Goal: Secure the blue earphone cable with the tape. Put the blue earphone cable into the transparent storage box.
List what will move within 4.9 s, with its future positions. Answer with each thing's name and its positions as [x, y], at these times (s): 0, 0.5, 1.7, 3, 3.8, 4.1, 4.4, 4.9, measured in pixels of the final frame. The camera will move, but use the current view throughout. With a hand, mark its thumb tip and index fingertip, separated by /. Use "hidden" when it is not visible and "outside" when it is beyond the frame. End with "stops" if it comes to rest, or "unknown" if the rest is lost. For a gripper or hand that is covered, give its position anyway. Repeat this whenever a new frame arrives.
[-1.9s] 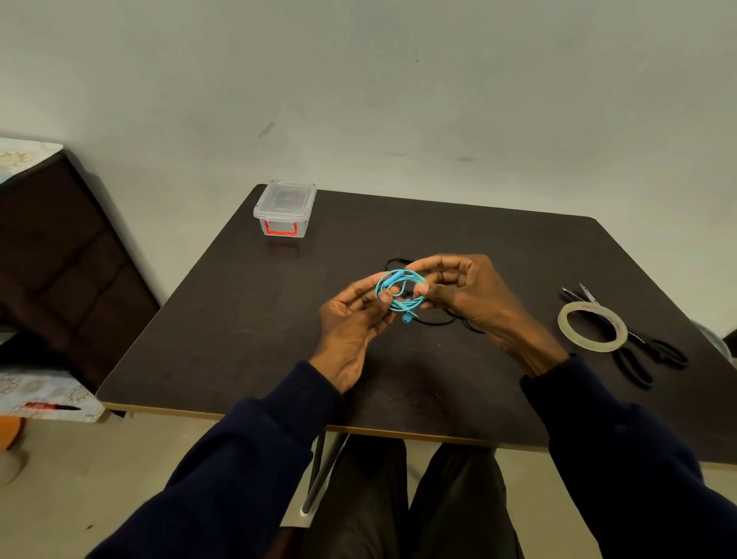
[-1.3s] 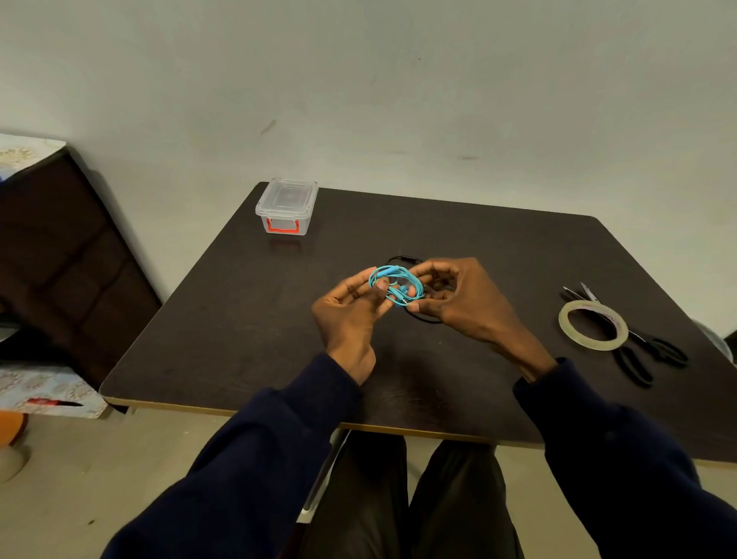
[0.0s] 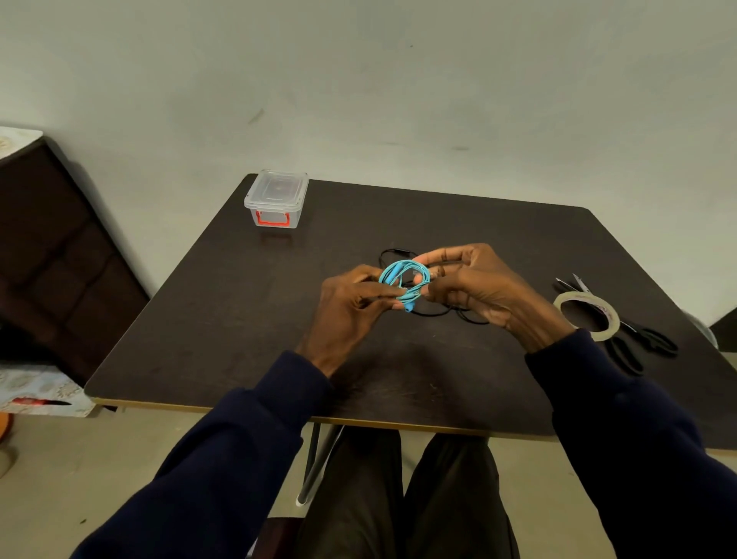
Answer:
blue earphone cable: [404, 284] [404, 284] [405, 286] [474, 267] [404, 244] [364, 221] [325, 203] [347, 217]
transparent storage box with red latches: [275, 210] [275, 210] [275, 210] [275, 210] [275, 210] [275, 210] [275, 210] [301, 216]
transparent box lid: [278, 189] [278, 189] [278, 189] [278, 189] [278, 189] [278, 189] [278, 189] [299, 204]
left hand: [402, 302]/[400, 283] [392, 300]/[393, 288] [383, 290]/[391, 284] [436, 310]/[435, 263] [313, 234]/[310, 237] [282, 216]/[248, 206] [302, 206]/[257, 176] [305, 236]/[279, 202]
right hand: [426, 292]/[415, 268] [423, 293]/[415, 269] [416, 273]/[413, 265] [484, 254]/[483, 244] [411, 231]/[411, 221] [367, 207]/[368, 200] [326, 190]/[327, 182] [349, 204]/[350, 197]

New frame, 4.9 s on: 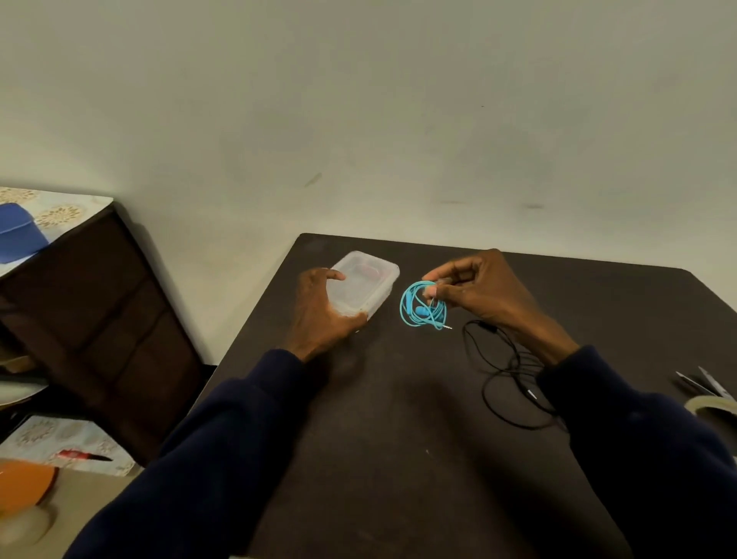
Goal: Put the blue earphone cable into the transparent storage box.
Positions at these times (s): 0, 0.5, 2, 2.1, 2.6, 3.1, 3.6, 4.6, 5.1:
blue earphone cable: [424, 305] [569, 447] [572, 496] [571, 496] [581, 480] [572, 480] [572, 485] [606, 507] [606, 507]
transparent storage box with red latches: [363, 293] [464, 436] [539, 479] [539, 479] [550, 472] [548, 472] [560, 484] [578, 490] [564, 482]
transparent box lid: [362, 280] [464, 419] [399, 406] [400, 409] [409, 416] [420, 439] [420, 439] [420, 439] [429, 434]
left hand: [369, 318]/[341, 278] [428, 473]/[442, 388] [384, 388]/[377, 394] [385, 394]/[371, 396] [390, 399]/[358, 364] outside/[495, 419] [532, 541]/[485, 415] [510, 508]/[501, 404] [436, 491]/[397, 385]
right hand: [427, 292]/[427, 282] [559, 406]/[551, 389] [552, 455]/[548, 443] [547, 466]/[552, 438] [579, 478]/[571, 431] [579, 479]/[573, 468] [574, 485]/[579, 480] [643, 524]/[608, 417] [610, 533]/[594, 417]

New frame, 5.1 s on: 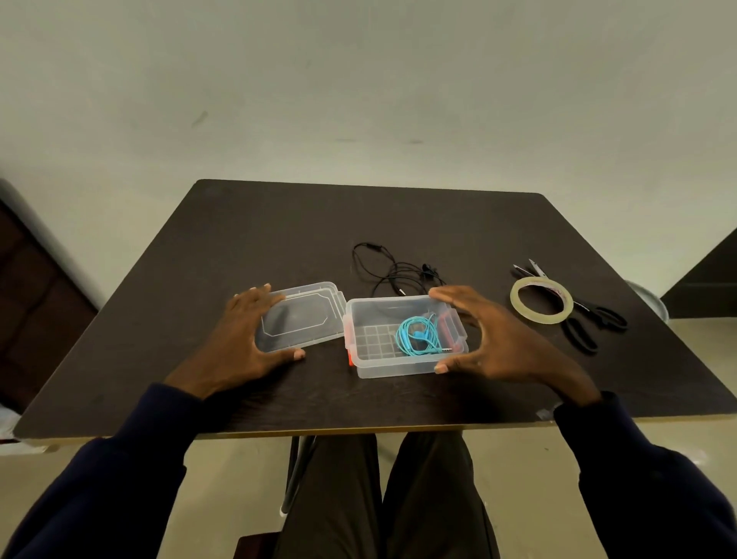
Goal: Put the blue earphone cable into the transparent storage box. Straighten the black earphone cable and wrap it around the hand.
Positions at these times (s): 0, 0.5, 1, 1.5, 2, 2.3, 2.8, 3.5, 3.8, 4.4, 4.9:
blue earphone cable: [419, 337] [419, 337] [419, 337] [402, 337] [323, 322] [295, 302] [313, 282] stops
transparent storage box with red latches: [404, 337] [399, 336] [397, 335] [388, 341] [309, 325] [285, 306] [282, 298] [290, 282] stops
transparent box lid: [299, 317] [290, 313] [290, 313] [307, 295] [294, 277] [298, 247] stops
black earphone cable: [396, 273] [396, 273] [396, 273] [396, 273] [396, 273] [396, 273] [396, 273] [403, 290] [405, 298] [405, 297] [426, 299]
left hand: [300, 353]/[283, 293] [292, 349]/[264, 292] [290, 351]/[267, 291] [308, 329]/[285, 272] [271, 293]/[258, 246] [242, 263]/[237, 243] [249, 296]/[229, 259] [299, 308]/[273, 275] [297, 318]/[270, 274] [382, 336]/[389, 326] [386, 328]/[390, 316]
right hand: [433, 363]/[431, 290] [427, 362]/[426, 288] [423, 363]/[422, 288] [415, 368]/[414, 293] [332, 355]/[346, 277] [303, 332]/[328, 265] [393, 298]/[393, 269] [424, 310]/[421, 307] [425, 322]/[421, 317] [420, 290]/[403, 273] [442, 251]/[442, 245]

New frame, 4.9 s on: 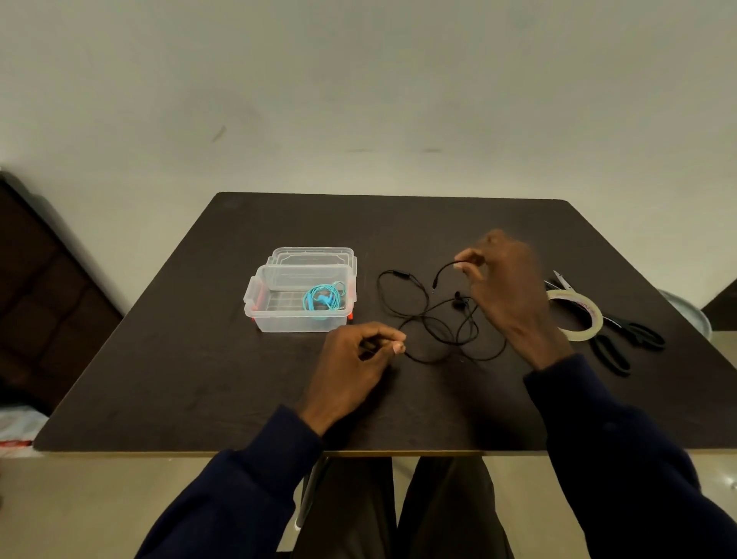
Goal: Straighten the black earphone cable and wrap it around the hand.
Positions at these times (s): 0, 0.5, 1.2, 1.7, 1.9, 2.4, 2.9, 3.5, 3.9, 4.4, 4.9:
black earphone cable: [440, 318] [422, 331] [440, 315] [423, 342] [424, 346] [433, 320] [428, 341] [393, 375] [384, 374] [397, 332] [386, 327]
left hand: [398, 345]/[403, 332] [382, 309]/[399, 310] [297, 310]/[323, 320] [395, 331]/[386, 299] [414, 299]/[417, 303] [370, 336]/[361, 354] [397, 314]/[369, 328] [368, 348]/[338, 340] [381, 309]/[387, 307] [340, 326]/[344, 336] [392, 293]/[399, 299]
right hand: [458, 264]/[458, 258] [413, 318]/[411, 306] [477, 291]/[469, 285] [429, 286]/[424, 286] [419, 293]/[419, 296] [478, 264]/[475, 266] [448, 274]/[448, 273] [397, 314]/[393, 311] [386, 307]/[381, 303] [436, 288]/[432, 290] [394, 296]/[393, 293]

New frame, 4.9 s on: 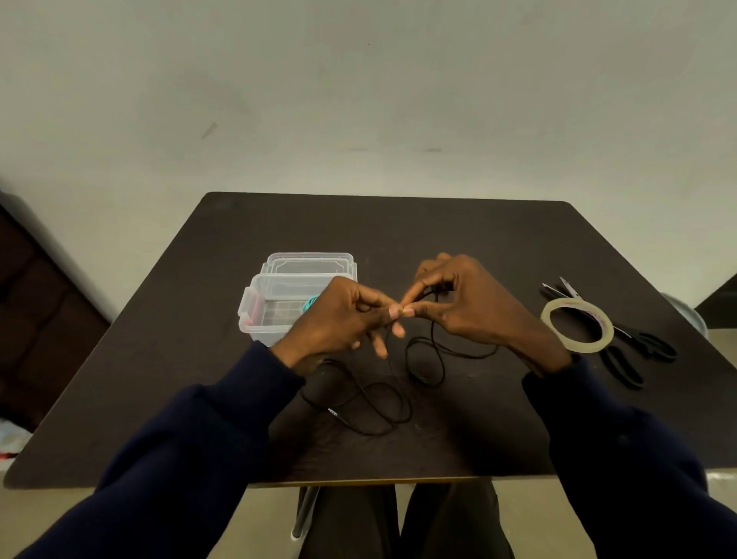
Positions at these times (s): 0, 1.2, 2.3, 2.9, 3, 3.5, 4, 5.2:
black earphone cable: [408, 364] [400, 380] [419, 342] [412, 322] [411, 324] [403, 304] [421, 333] [449, 321]
left hand: [400, 308]/[407, 314] [416, 301]/[419, 306] [389, 281]/[380, 263] [343, 269]/[354, 269] [337, 269]/[349, 269] [376, 338]/[386, 348] [382, 296]/[414, 323] [398, 278]/[436, 285]
right hand: [402, 312]/[401, 308] [412, 301]/[416, 293] [437, 293]/[444, 302] [351, 423]/[360, 411] [342, 440]/[351, 418] [386, 344]/[377, 340] [408, 293]/[398, 287] [423, 253]/[413, 247]

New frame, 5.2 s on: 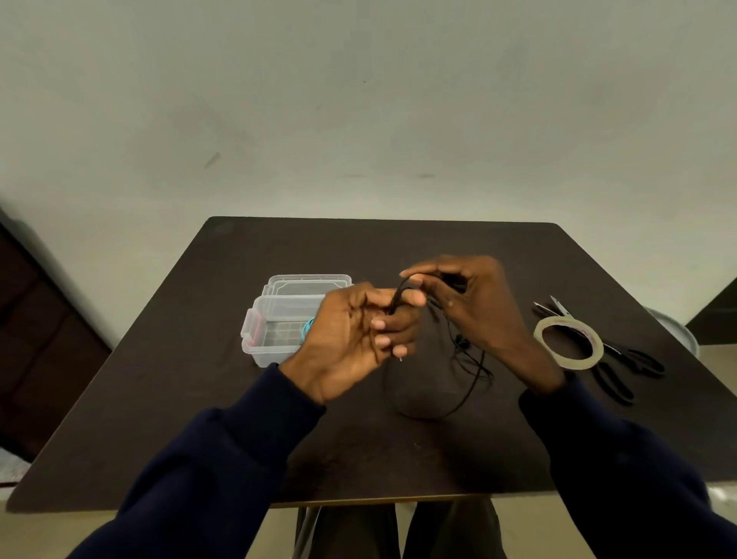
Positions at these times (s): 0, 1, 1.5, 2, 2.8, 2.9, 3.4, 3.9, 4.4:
black earphone cable: [443, 340] [439, 322] [405, 315] [434, 313] [413, 309] [417, 307] [403, 320] [421, 300] [404, 323]
left hand: [395, 300]/[431, 306] [402, 296]/[404, 311] [386, 264]/[412, 271] [405, 273]/[420, 295] [401, 275]/[427, 318] [391, 265]/[401, 289] [395, 276]/[416, 293] [385, 255]/[388, 290] [403, 282]/[426, 314]
right hand: [418, 276]/[409, 270] [417, 268]/[410, 265] [391, 353]/[383, 364] [426, 266]/[420, 265] [421, 272]/[415, 271] [420, 270]/[412, 275] [405, 340]/[392, 328] [422, 284]/[411, 286] [417, 334]/[408, 333]

